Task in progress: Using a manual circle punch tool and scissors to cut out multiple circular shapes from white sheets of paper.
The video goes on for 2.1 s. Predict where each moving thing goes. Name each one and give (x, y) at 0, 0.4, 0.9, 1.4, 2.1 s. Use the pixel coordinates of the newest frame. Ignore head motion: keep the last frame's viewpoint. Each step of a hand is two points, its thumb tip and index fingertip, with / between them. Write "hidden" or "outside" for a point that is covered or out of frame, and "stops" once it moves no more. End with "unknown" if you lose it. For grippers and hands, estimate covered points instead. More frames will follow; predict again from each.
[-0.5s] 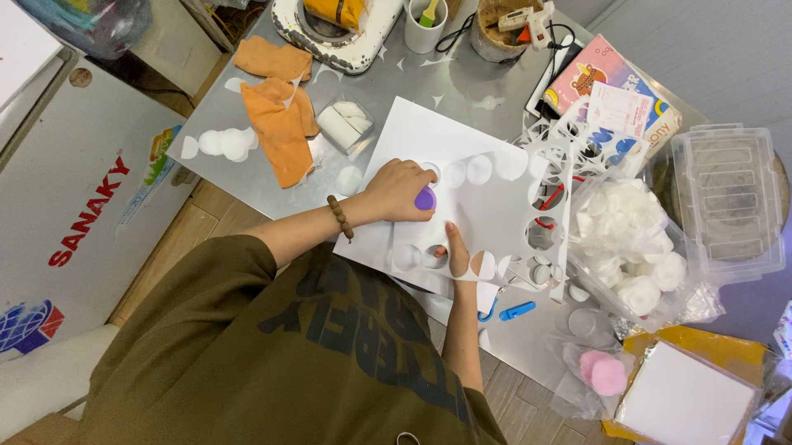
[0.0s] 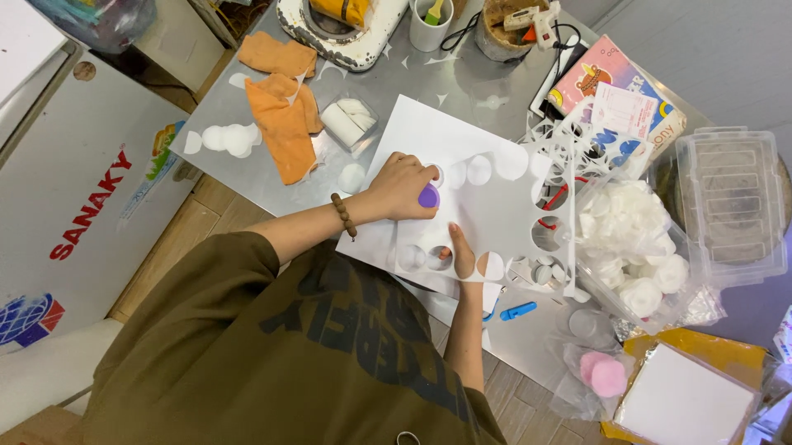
translucent white sheet with circular holes: (489, 216) (489, 215) (485, 220) (480, 209) (481, 201)
left hand: (432, 212)/(433, 182) (432, 211)/(434, 181) (435, 209)/(432, 187) (438, 219)/(442, 180) (441, 208)/(448, 173)
right hand: (452, 224)/(450, 224) (453, 222)/(446, 224) (453, 223)/(443, 227) (456, 217)/(457, 217) (458, 201)/(456, 203)

